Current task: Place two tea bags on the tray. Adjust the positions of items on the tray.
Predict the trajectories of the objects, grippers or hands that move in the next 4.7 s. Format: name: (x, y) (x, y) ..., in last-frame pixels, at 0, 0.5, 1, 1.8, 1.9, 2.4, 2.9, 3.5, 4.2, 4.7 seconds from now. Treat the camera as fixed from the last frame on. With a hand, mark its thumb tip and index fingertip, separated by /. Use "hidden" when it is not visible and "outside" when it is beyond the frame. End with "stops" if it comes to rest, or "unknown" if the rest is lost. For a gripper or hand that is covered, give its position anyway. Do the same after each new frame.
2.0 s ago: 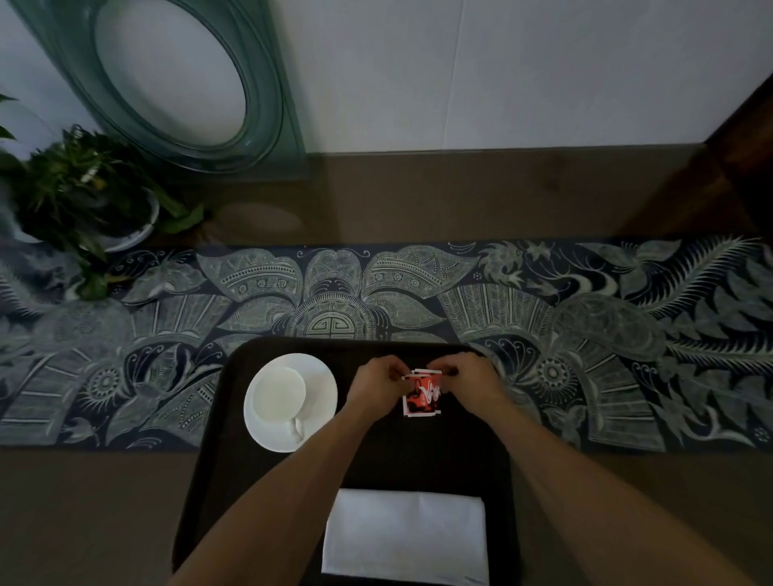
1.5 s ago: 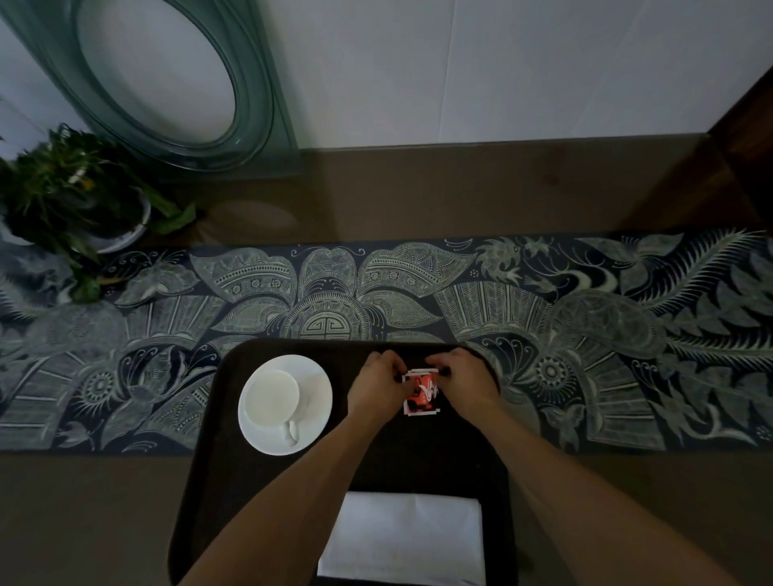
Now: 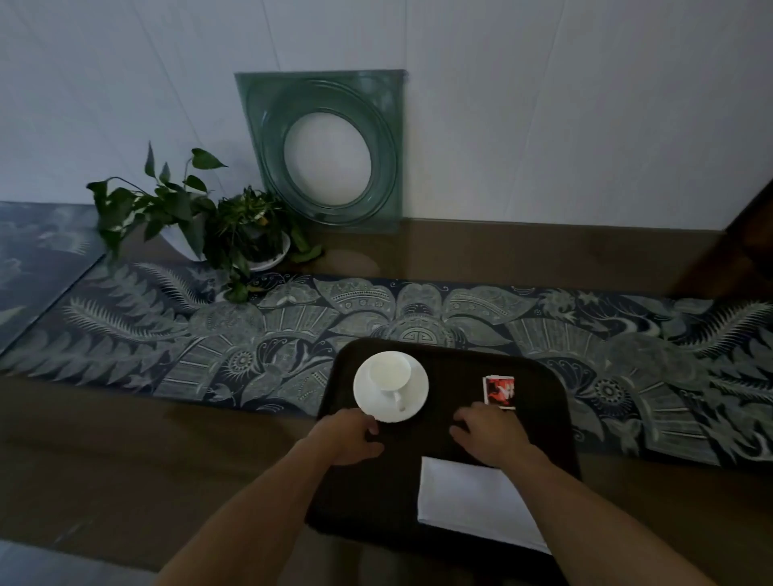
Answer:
left hand: (376, 447)/(371, 430) (336, 411)/(339, 391) (353, 391)/(369, 350) (358, 403)/(356, 364) (354, 399)/(363, 354) (354, 405)/(361, 355) (358, 403)/(361, 351) (358, 405)/(360, 354) (355, 404)/(350, 375) (387, 461)/(385, 441)
right hand: (447, 427)/(452, 418) (412, 422)/(428, 413) (392, 417)/(427, 379) (405, 408)/(422, 357) (400, 412)/(427, 363) (401, 410)/(419, 363) (403, 411)/(421, 365) (406, 410)/(420, 365) (417, 419)/(428, 398) (478, 466)/(478, 448)

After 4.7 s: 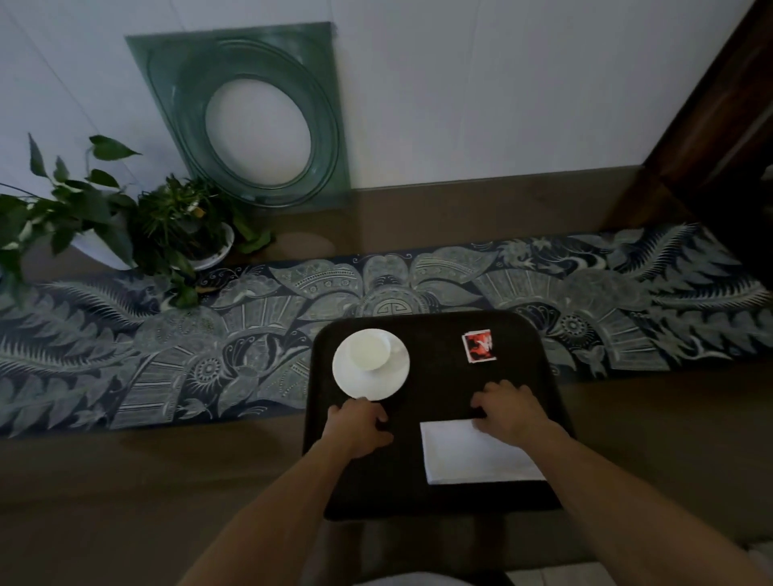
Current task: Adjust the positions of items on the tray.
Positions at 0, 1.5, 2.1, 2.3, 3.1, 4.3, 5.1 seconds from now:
folded white napkin: (483, 451) (436, 449) (434, 448) (433, 447) (433, 452) stops
left hand: (389, 436)/(383, 417) (363, 431)/(366, 423) (382, 481)/(379, 459) (369, 510)/(374, 481) (365, 504)/(366, 490) (426, 457)/(419, 422) (420, 448)/(408, 411)
right hand: (476, 419)/(472, 403) (488, 422)/(481, 412) (484, 473)/(475, 449) (503, 500)/(492, 477) (507, 504)/(498, 485) (433, 459)/(434, 420) (450, 449)/(451, 413)

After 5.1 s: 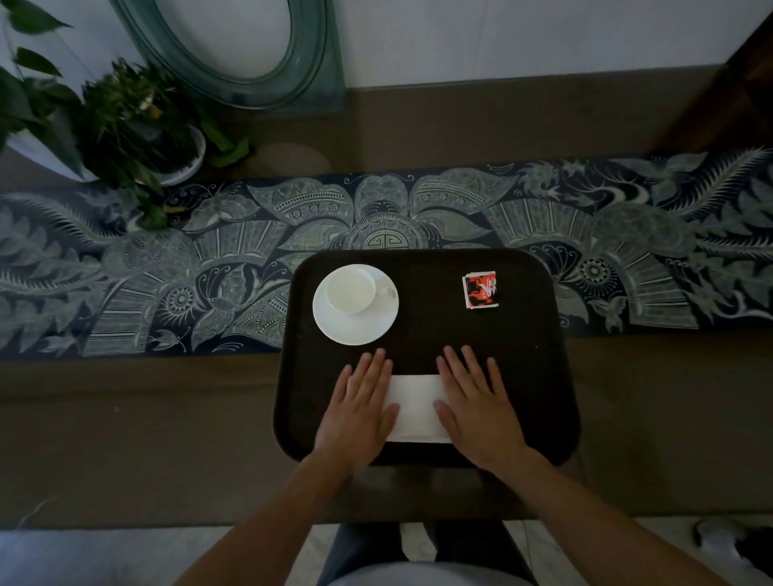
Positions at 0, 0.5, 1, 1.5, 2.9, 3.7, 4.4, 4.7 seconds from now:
left hand: (400, 400)/(391, 360) (389, 398)/(381, 359) (350, 387)/(345, 373) (350, 378)/(349, 371) (421, 383)/(418, 360) (468, 314)/(464, 271) (484, 303)/(476, 265) (482, 306)/(475, 264)
right hand: (434, 402)/(440, 363) (438, 397)/(455, 354) (475, 389)/(476, 366) (478, 389)/(481, 374) (515, 371)/(520, 360) (508, 311)/(511, 270) (493, 306)/(494, 264) (493, 303)/(490, 262)

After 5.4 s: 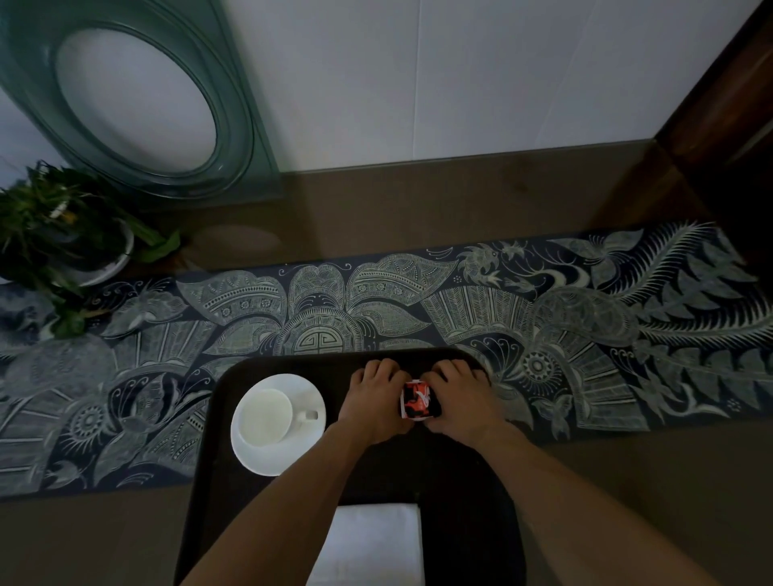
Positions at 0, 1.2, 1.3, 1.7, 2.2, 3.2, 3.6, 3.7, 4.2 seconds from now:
stack of red tea bags: (417, 400) (401, 413) (400, 413) (399, 424) stops
left hand: (412, 419)/(406, 376) (393, 433)/(391, 386) (393, 431)/(390, 386) (392, 446)/(389, 398) (393, 448)/(388, 394) (390, 449)/(386, 399) (390, 448)/(386, 399) (389, 448)/(386, 399) (389, 450)/(381, 393)
right hand: (423, 420)/(422, 380) (408, 431)/(405, 388) (408, 431)/(405, 389) (406, 443)/(404, 398) (403, 446)/(402, 392) (403, 448)/(403, 398) (402, 446)/(403, 396) (401, 447)/(403, 397) (401, 449)/(411, 391)

